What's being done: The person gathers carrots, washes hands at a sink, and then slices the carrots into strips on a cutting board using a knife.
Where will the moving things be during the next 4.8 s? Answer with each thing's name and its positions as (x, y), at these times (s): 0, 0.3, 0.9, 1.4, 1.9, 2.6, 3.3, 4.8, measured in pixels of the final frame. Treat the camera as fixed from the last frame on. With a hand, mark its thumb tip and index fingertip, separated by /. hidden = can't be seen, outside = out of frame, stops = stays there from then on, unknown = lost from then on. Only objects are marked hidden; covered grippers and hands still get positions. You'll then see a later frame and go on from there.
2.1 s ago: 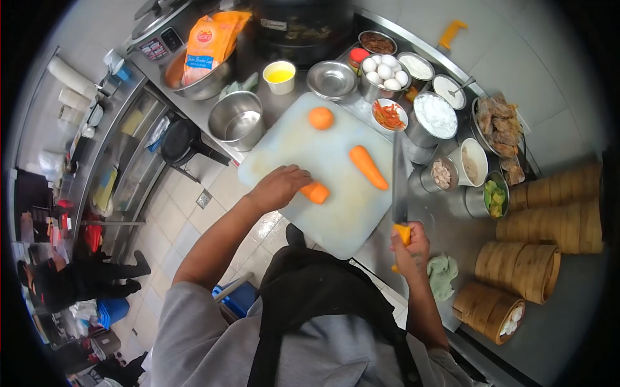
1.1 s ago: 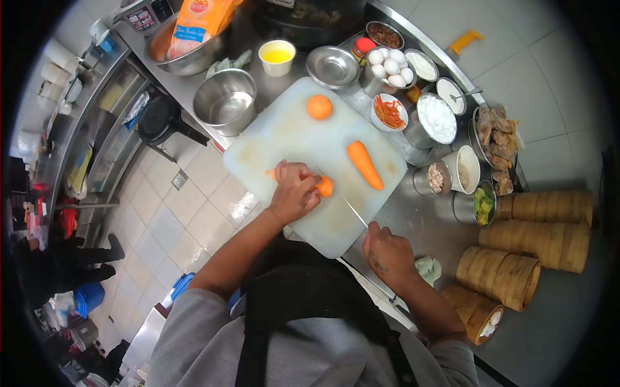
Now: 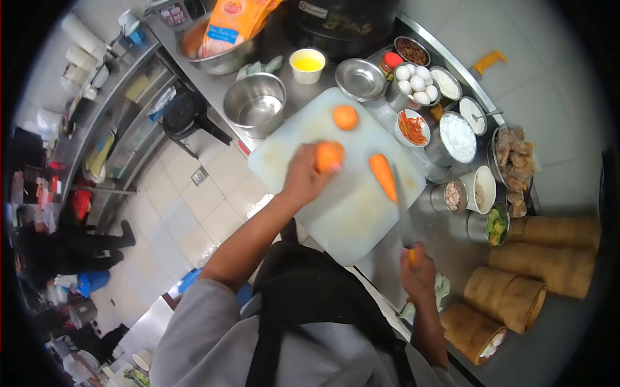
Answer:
yellow-handled knife: (406, 224) (445, 270) (450, 270) (383, 192) (370, 169) (452, 253) (455, 263) (380, 238)
large peeled carrot: (328, 157) (298, 131) (363, 188) (280, 206) (282, 201) (228, 209) (371, 215) (327, 193)
light green cloth: (438, 290) (427, 294) (411, 273) (342, 221) (321, 200) (276, 197) (433, 264) (433, 264)
left hand: (341, 170)/(333, 146) (266, 110)/(287, 109) (358, 176)/(353, 154) (257, 196)/(261, 169) (291, 203)/(282, 181) (249, 198)/(240, 181) (371, 228)/(368, 199) (335, 209)/(340, 196)
right hand: (404, 248)/(411, 244) (424, 294)/(439, 289) (424, 282)/(434, 282) (357, 220)/(366, 213) (341, 185)/(351, 175) (431, 260)/(436, 259) (439, 273)/(441, 275) (391, 260)/(396, 260)

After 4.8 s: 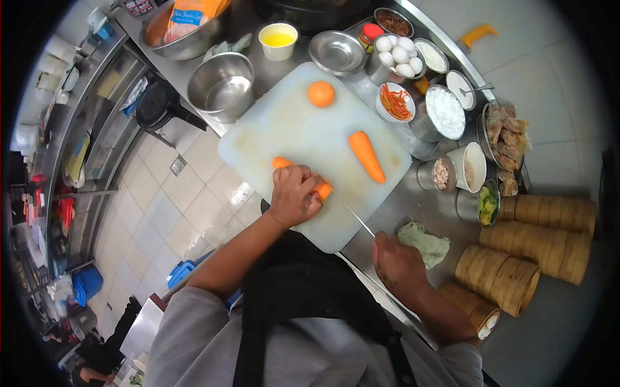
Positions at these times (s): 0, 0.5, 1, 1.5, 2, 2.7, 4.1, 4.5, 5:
yellow-handled knife: (364, 224) (341, 194) (340, 200) (348, 205) (337, 188) (337, 185) (339, 190) (339, 207) (334, 191)
right hand: (377, 247)/(383, 247) (351, 215)/(356, 215) (348, 225)/(355, 224) (359, 231)/(366, 230) (348, 210)/(355, 211) (347, 207)/(354, 208) (343, 205)/(350, 205) (348, 236)/(356, 238) (341, 213)/(348, 218)

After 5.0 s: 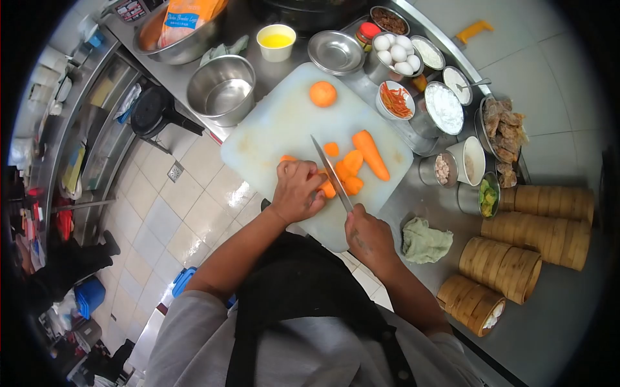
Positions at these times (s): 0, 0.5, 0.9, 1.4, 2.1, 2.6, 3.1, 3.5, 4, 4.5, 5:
yellow-handled knife: (341, 192) (333, 189) (345, 207) (336, 195) (345, 209) (331, 189) (343, 209) (333, 191) (341, 206) (337, 189) (332, 196)
right hand: (349, 213)/(356, 217) (339, 206)/(345, 208) (352, 235)/(359, 235) (343, 212)/(349, 203) (352, 236)/(362, 236) (333, 213)/(341, 211) (348, 237)/(358, 239) (336, 209)/(346, 203) (346, 236)/(357, 235) (337, 211)/(348, 202) (330, 222)/(340, 222)

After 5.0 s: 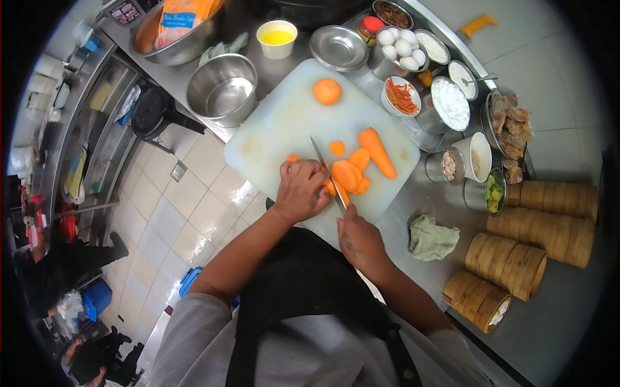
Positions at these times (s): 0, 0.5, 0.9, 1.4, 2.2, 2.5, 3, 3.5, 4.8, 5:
yellow-handled knife: (339, 196) (342, 187) (343, 206) (342, 188) (330, 187) (338, 191) (334, 194) (336, 191) (324, 183) (329, 187)
right hand: (338, 223)/(347, 222) (345, 211)/(356, 206) (346, 234)/(357, 231) (341, 207)/(351, 201) (333, 208)/(343, 203) (341, 213)/(352, 210) (336, 223)/(346, 220) (341, 216)/(353, 212) (326, 209)/(336, 205) (330, 207)/(340, 199)

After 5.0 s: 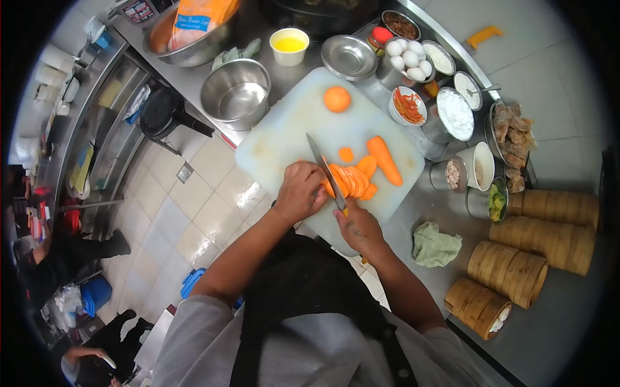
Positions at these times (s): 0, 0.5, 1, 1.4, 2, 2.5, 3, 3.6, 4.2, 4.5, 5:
yellow-handled knife: (336, 193) (343, 203) (334, 190) (342, 204) (338, 190) (333, 193) (336, 191) (329, 187) (338, 200) (323, 187) (330, 186)
left hand: (321, 187)/(326, 174) (319, 186)/(324, 174) (318, 185)/(324, 173) (318, 185)/(322, 174) (317, 183)/(320, 173) (317, 183)/(322, 172) (316, 182)/(319, 172) (315, 181)/(318, 172) (313, 180)/(315, 169) stops
right hand: (337, 211)/(347, 204) (344, 227)/(357, 225) (336, 211)/(346, 207) (347, 224)/(357, 227) (343, 206)/(350, 208) (336, 217)/(343, 218) (343, 208)/(351, 208) (333, 202)/(341, 201) (346, 219)/(355, 221) (329, 201)/(338, 204) (336, 203)/(347, 204)

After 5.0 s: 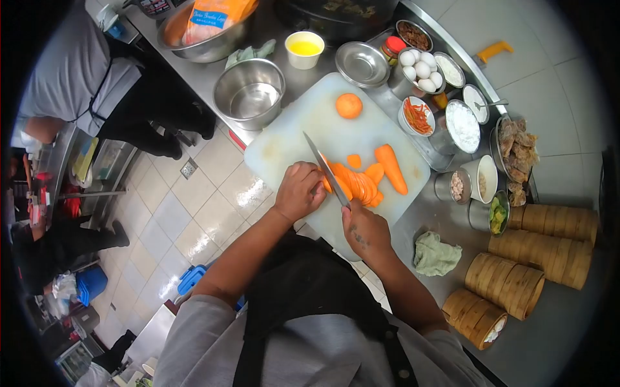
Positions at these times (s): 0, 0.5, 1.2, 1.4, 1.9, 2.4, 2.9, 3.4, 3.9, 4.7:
yellow-handled knife: (338, 191) (327, 189) (340, 200) (340, 201) (340, 204) (326, 188) (332, 193) (326, 186) (330, 192) (326, 182)
right hand: (344, 208)/(353, 209) (332, 203)/(340, 206) (345, 217)/(354, 219) (348, 218)/(356, 221) (347, 222)/(355, 225) (330, 202)/(338, 203) (339, 211)/(350, 213) (328, 199)/(338, 200) (338, 209)/(347, 212) (331, 198)/(340, 199)

